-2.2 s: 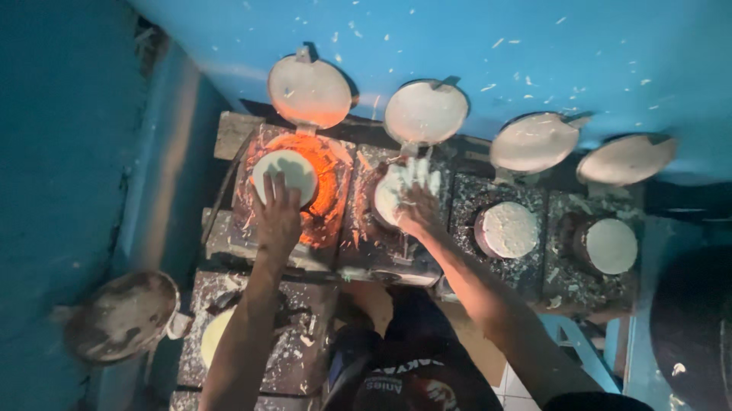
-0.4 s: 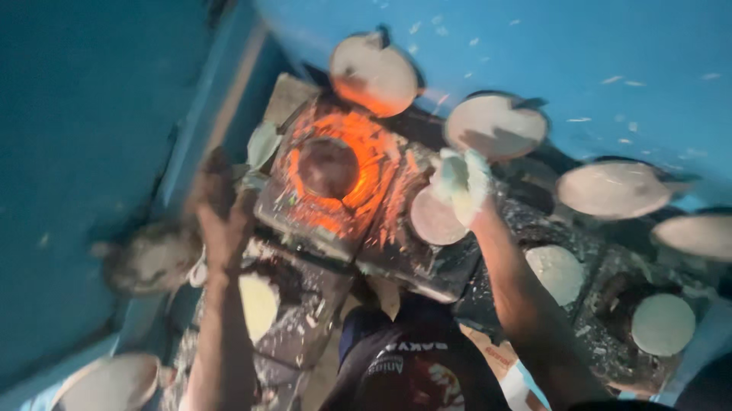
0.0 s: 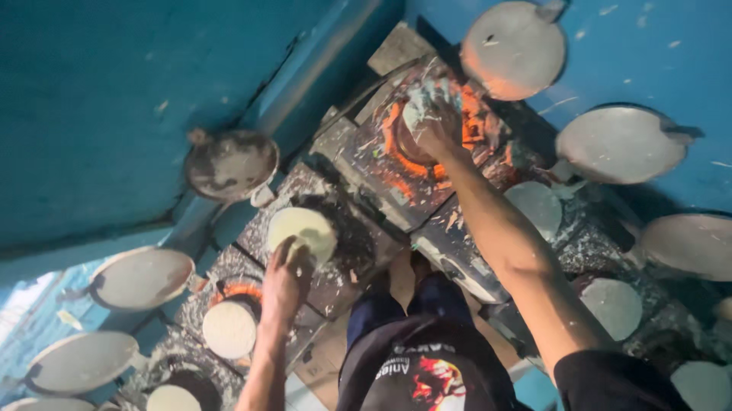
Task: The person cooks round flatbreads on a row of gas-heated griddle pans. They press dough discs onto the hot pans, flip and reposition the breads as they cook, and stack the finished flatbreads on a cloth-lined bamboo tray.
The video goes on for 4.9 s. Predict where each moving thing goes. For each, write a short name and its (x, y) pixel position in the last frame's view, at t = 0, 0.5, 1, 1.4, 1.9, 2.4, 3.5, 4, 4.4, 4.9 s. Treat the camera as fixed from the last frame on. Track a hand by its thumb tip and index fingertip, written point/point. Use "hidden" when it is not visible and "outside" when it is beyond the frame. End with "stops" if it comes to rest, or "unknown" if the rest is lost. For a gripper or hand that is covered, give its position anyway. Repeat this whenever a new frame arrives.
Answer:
stack of thin round flatbreads: (301, 236) (308, 237) (303, 238) (302, 239) (288, 231) (224, 327) (230, 324) (230, 330) stops
lump of sticky white dough: (428, 106) (438, 118) (403, 121) (462, 151) (441, 204) (318, 230) (299, 223) (353, 232) (382, 244) outside
left hand: (306, 261)/(305, 244) (333, 278)/(318, 251) (329, 278)/(311, 253) (333, 277)/(312, 253) (280, 253)/(266, 238) (242, 341)/(235, 326) (270, 353)/(251, 331) (285, 354)/(276, 329) (321, 373)/(318, 351) outside/(435, 401)
right hand: (412, 122)/(413, 107) (413, 143)/(415, 131) (390, 139)/(392, 126) (508, 126)/(478, 126) (454, 179)/(433, 182) (306, 238)/(294, 229) (297, 240)/(290, 214) (344, 241)/(346, 216) (377, 232)/(374, 215) outside

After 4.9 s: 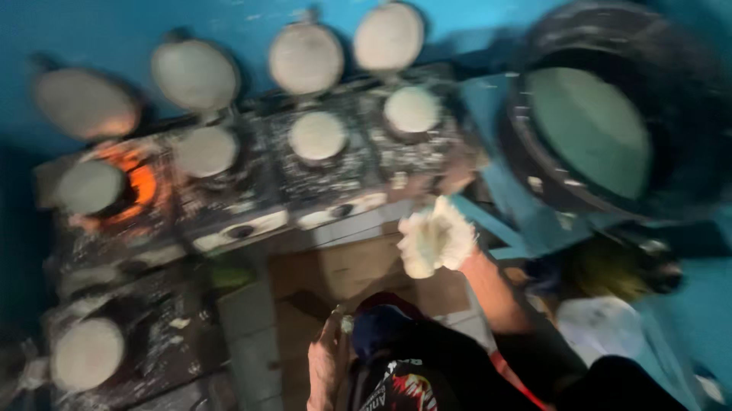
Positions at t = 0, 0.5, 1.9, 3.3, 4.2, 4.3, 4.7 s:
lump of sticky white dough: (432, 240) outside (647, 141) (447, 154) (210, 294) (185, 303) outside
left hand: (344, 328)/(341, 316) (442, 258)/(440, 244) (563, 155)/(567, 142) outside outside outside outside
right hand: (441, 203)/(413, 218) outside (670, 160)/(662, 158) (425, 126)/(405, 139) (166, 263)/(170, 296) (150, 287)/(155, 313) outside

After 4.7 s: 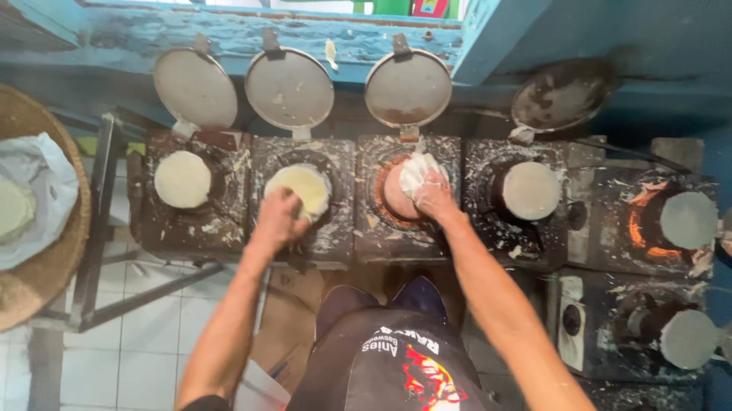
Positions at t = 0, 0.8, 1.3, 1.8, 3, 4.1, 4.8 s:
stack of thin round flatbreads: (297, 192) (300, 197) (300, 202) (298, 199) (192, 172) (204, 180) (200, 180)
lump of sticky white dough: (421, 177) (442, 188) (427, 189) (449, 179) (316, 192) (346, 194) (395, 176)
left hand: (307, 219)/(300, 201) (316, 231)/(309, 221) (321, 235)/(310, 214) (327, 236)/(308, 215) (201, 197)/(197, 179) (218, 213)/(208, 198) (212, 224)/(203, 201)
right hand: (409, 179)/(406, 159) (427, 202)/(439, 181) (424, 197)/(430, 176) (467, 182)/(466, 161) (292, 196)/(308, 180) (328, 204)/(340, 199) (384, 167)/(396, 165)

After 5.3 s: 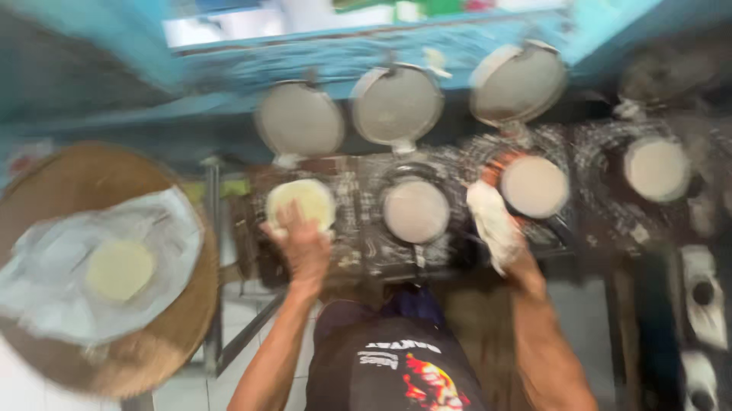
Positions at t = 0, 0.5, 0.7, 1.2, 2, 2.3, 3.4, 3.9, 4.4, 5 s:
stack of thin round flatbreads: (300, 205) (198, 217) (119, 253) (119, 272) (119, 272) (119, 272) (119, 272) (119, 272) (119, 272) hidden
lump of sticky white dough: (492, 220) (366, 237) (324, 233) (351, 223) (323, 217) (328, 208) (367, 187) (334, 171) (423, 218) outside
left hand: (324, 234)/(316, 223) (163, 229)/(169, 221) (74, 271)/(87, 254) (120, 287)/(89, 281) (295, 247)/(291, 230) (295, 251)/(293, 231) (292, 259)/(292, 234) (285, 273)/(272, 252) (326, 320)/(324, 298) outside
right hand: (521, 197)/(490, 197) (387, 201)/(339, 207) (345, 191)/(310, 192) (357, 208)/(344, 199) (315, 239)/(313, 226) (322, 240)/(321, 220) (364, 185)/(366, 169) (333, 177)/(332, 151) (440, 221)/(415, 208) outside

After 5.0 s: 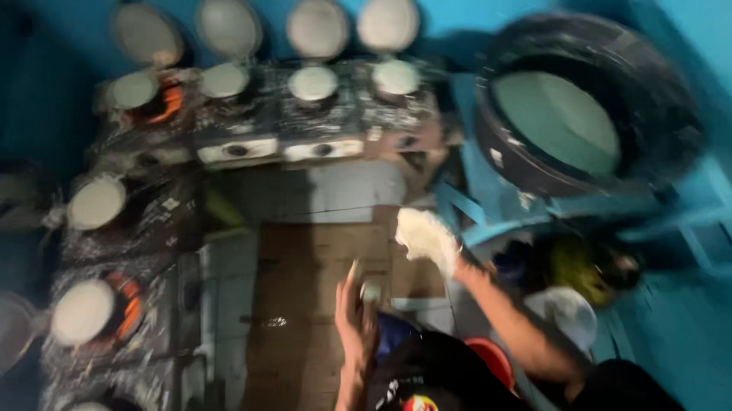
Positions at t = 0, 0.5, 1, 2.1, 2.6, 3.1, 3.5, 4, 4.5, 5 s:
thin round flatbread: (396, 78) (396, 78) (396, 78) (396, 78) (396, 78) (391, 93) (395, 89) (403, 89) (395, 102) (394, 102)
lump of sticky white dough: (424, 235) (706, 91) (491, 164) (720, 39) (585, 147) (576, 80) (555, 110) (546, 158) (544, 153) (519, 130)
left hand: (368, 294)/(358, 264) (559, 87)/(577, 59) (513, 138)/(528, 119) (537, 125)/(555, 106) (477, 101)/(486, 88) (397, 96)/(383, 76) (406, 115)/(399, 84) (402, 106)/(403, 89) (391, 103)/(386, 88) (393, 101)/(393, 81)
right hand: (433, 223)/(412, 209) (677, 85)/(696, 67) (488, 172)/(487, 170) (712, 68)/(715, 58) (618, 137)/(606, 138) (608, 80)/(585, 76) (599, 102)/(566, 99) (585, 155)/(564, 152) (588, 150)/(566, 145) (561, 119)/(538, 119)

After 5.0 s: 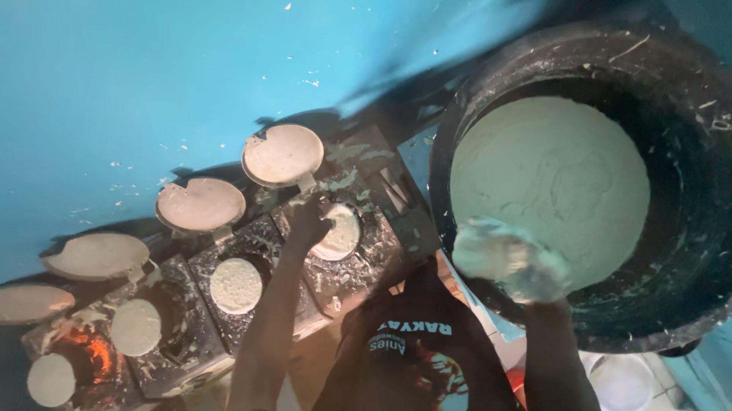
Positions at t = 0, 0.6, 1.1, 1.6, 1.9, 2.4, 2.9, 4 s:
thin round flatbread: (335, 232) (286, 257) (246, 282) (244, 283) (240, 282) (242, 281) (242, 285) (147, 320)
lump of sticky white dough: (500, 253) (519, 233) (337, 209) (344, 208) (345, 232) (352, 209) (374, 201) (259, 274)
left hand: (334, 223)/(324, 192) (264, 253)/(256, 244) (235, 291)/(213, 276) (284, 283)/(260, 273) (270, 287)/(257, 278) (261, 296)/(253, 282) (275, 310)/(256, 283) (173, 339)/(167, 324)
right hand: (552, 235)/(520, 226) (562, 229)/(528, 215) (322, 224)/(331, 207) (328, 233)/(340, 212) (336, 252)/(341, 230) (331, 230)/(340, 211) (374, 172)/(363, 181) (244, 303)/(258, 274)

